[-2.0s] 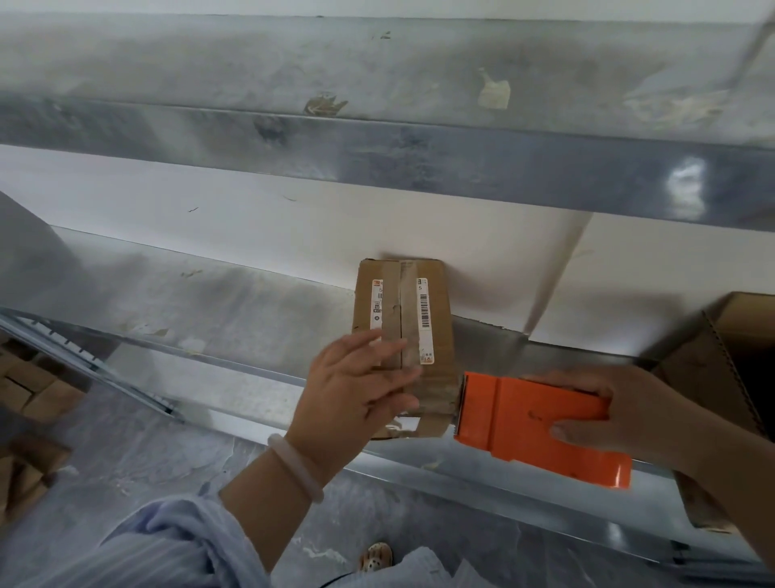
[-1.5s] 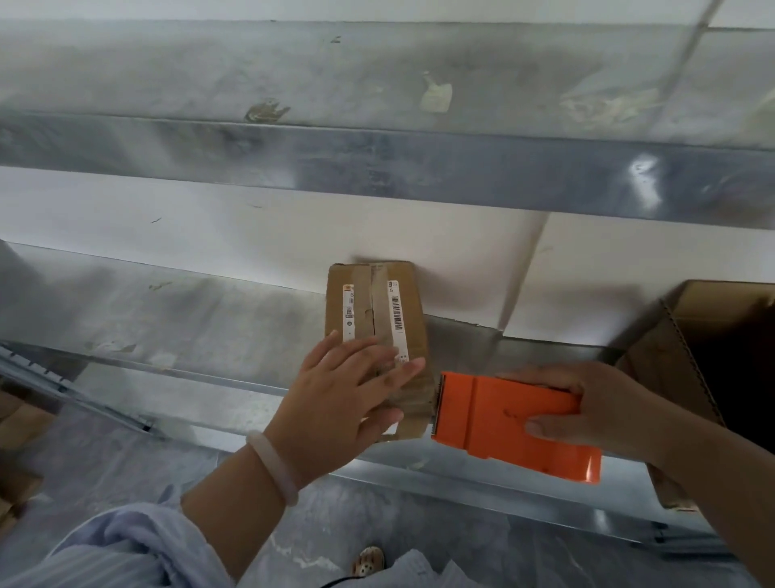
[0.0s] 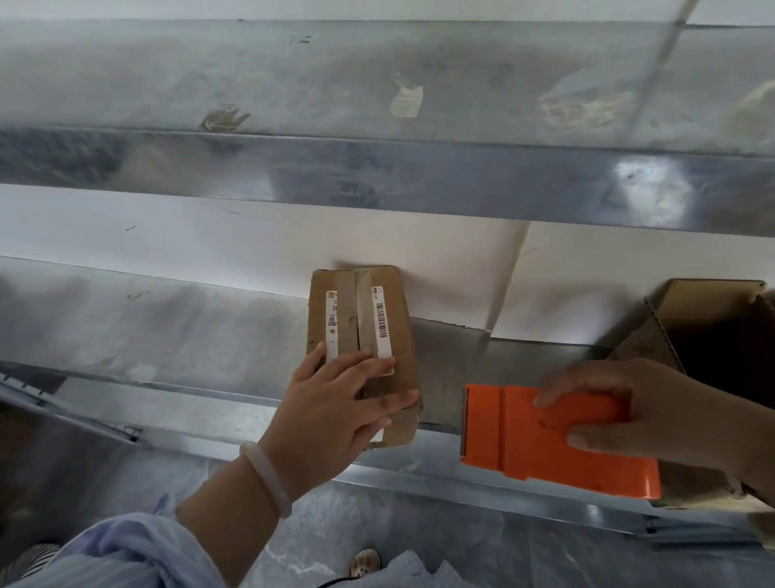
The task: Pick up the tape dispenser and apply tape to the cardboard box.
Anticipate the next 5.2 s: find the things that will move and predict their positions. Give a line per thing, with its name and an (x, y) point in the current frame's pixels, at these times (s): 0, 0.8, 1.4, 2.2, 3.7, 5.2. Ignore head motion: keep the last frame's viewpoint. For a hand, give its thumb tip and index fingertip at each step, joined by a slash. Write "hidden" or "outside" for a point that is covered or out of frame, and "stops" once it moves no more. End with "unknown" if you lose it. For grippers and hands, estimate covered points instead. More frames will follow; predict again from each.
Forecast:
small cardboard box with barcode labels: (361, 352) (363, 351) (369, 349) (373, 350) (359, 346) (394, 370)
orange tape dispenser with tape roll: (557, 439) (492, 458) (501, 466) (497, 460) (520, 441) (511, 408)
left hand: (383, 416)/(403, 394) (386, 417)/(404, 400) (387, 417)/(406, 398) (391, 424)/(413, 406) (422, 414)/(408, 408) (384, 424)/(385, 376)
right hand: (566, 440)/(541, 398) (476, 448)/(466, 416) (480, 443)/(475, 419) (461, 430)/(452, 411) (517, 428)/(526, 394) (516, 403)/(524, 374)

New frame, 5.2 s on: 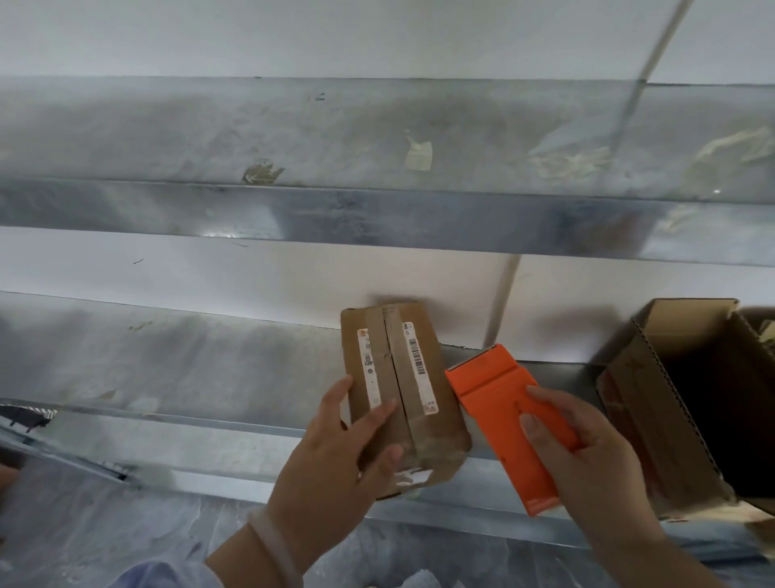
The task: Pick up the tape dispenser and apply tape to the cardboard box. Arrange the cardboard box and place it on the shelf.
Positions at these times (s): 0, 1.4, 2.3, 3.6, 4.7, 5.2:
small cardboard box with barcode labels: (402, 393) (384, 382) (371, 377) (351, 377) (353, 376) (362, 384)
orange tape dispenser with tape roll: (516, 426) (527, 406) stops
left hand: (395, 446)/(393, 399) (342, 356)/(333, 328) (384, 444)/(390, 405) (380, 430)/(376, 420) (320, 440)/(336, 412) (340, 453)/(353, 424)
right hand: (519, 421)/(526, 392) (507, 433)/(517, 375) (416, 413)/(427, 372) (397, 422)/(384, 407) (408, 426)/(400, 389) (405, 400)/(410, 360)

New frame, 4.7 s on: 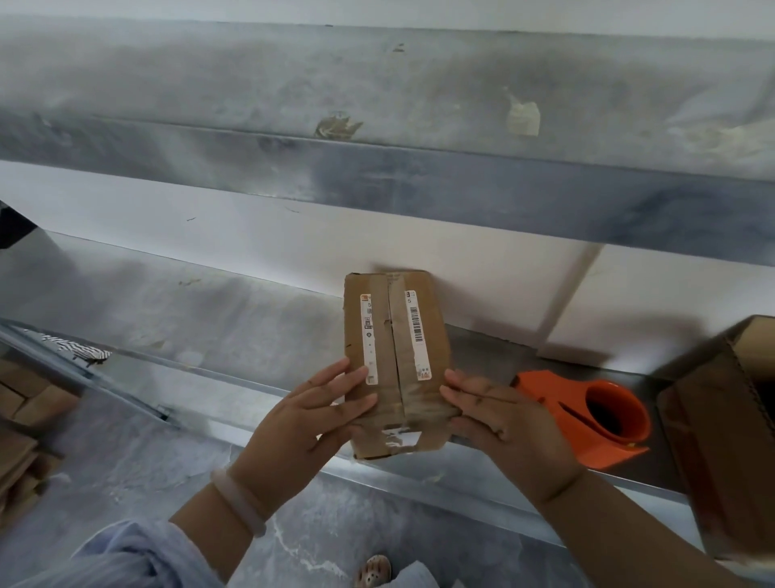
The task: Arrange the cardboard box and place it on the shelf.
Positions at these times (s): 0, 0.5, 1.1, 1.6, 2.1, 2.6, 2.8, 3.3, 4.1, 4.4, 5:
small cardboard box with barcode labels: (396, 360) (405, 369) (384, 374) (388, 353) (402, 352) (413, 363) (417, 373) (436, 369) (440, 371) stops
orange tape dispenser with tape roll: (584, 417) (584, 417) (584, 417) (584, 417) (584, 417) (584, 417) (584, 417) (576, 415) (599, 407) (576, 431) (555, 436)
left hand: (357, 421)/(374, 394) (377, 437)/(392, 409) (357, 448)/(355, 348) (318, 358)/(302, 319) (341, 352)/(315, 328) (401, 430)/(377, 356) (382, 436)/(383, 369) (411, 426)/(415, 364) (412, 427)/(411, 360) (479, 367)/(483, 301) (493, 364)/(500, 347)
right hand: (448, 419)/(443, 379) (448, 392)/(458, 351) (445, 365)/(436, 331) (441, 366)/(451, 328) (460, 350)/(468, 332) (451, 408)/(453, 365) (443, 447)/(462, 393) (580, 438)/(596, 403) (597, 448)/(616, 447) (587, 465)/(600, 443) (566, 471)/(581, 445)

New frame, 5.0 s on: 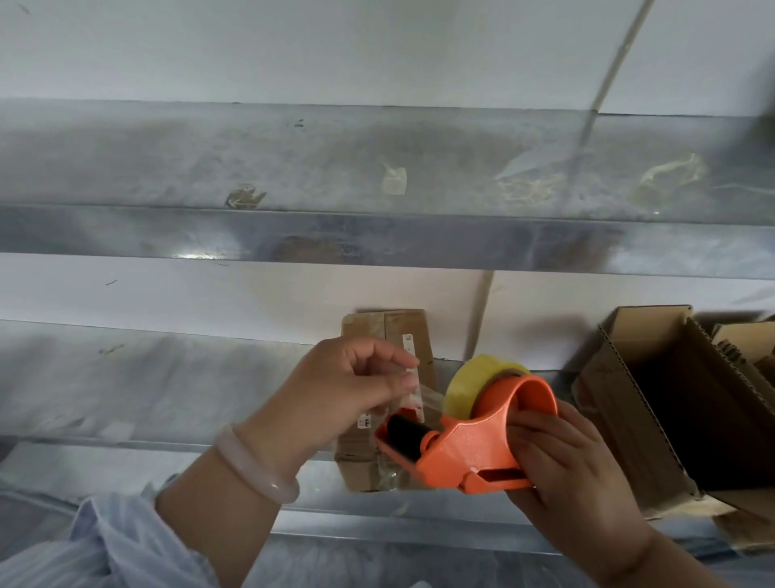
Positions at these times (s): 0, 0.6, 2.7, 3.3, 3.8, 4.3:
right hand: (492, 464)/(499, 438) (498, 424)/(500, 415) unknown

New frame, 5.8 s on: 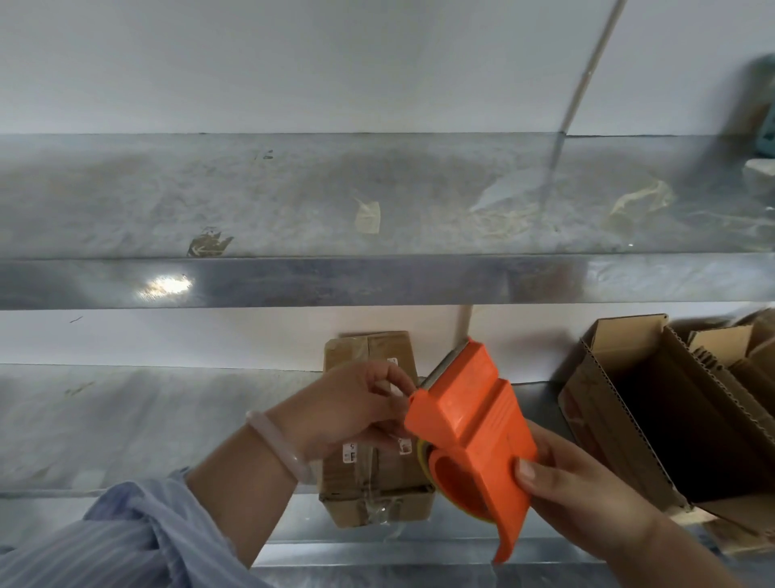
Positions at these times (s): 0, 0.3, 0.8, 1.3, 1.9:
orange tape dispenser with tape roll: (475, 445) (454, 463) (476, 442) (487, 444) (465, 454)
left hand: (412, 407)/(417, 398) (408, 380)/(428, 368) (423, 395)/(430, 400) (436, 413)/(436, 421) (419, 396)/(424, 403)
right hand: (495, 460)/(456, 434) (484, 504)/(466, 435) (481, 478)/(498, 441) (483, 472)/(507, 457) (475, 488)/(499, 474)

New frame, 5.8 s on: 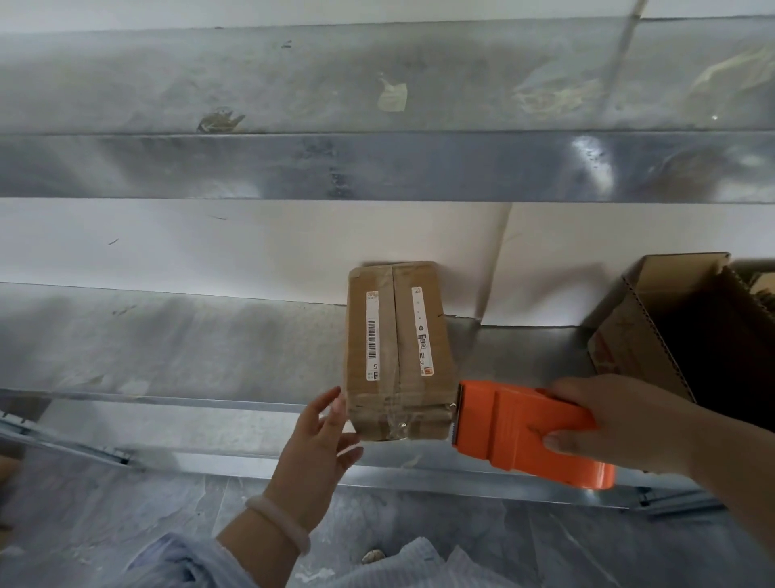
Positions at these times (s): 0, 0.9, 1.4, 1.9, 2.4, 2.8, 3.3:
orange tape dispenser with tape roll: hidden (544, 469) (582, 479) (531, 473) (556, 542) (560, 451) (540, 376)

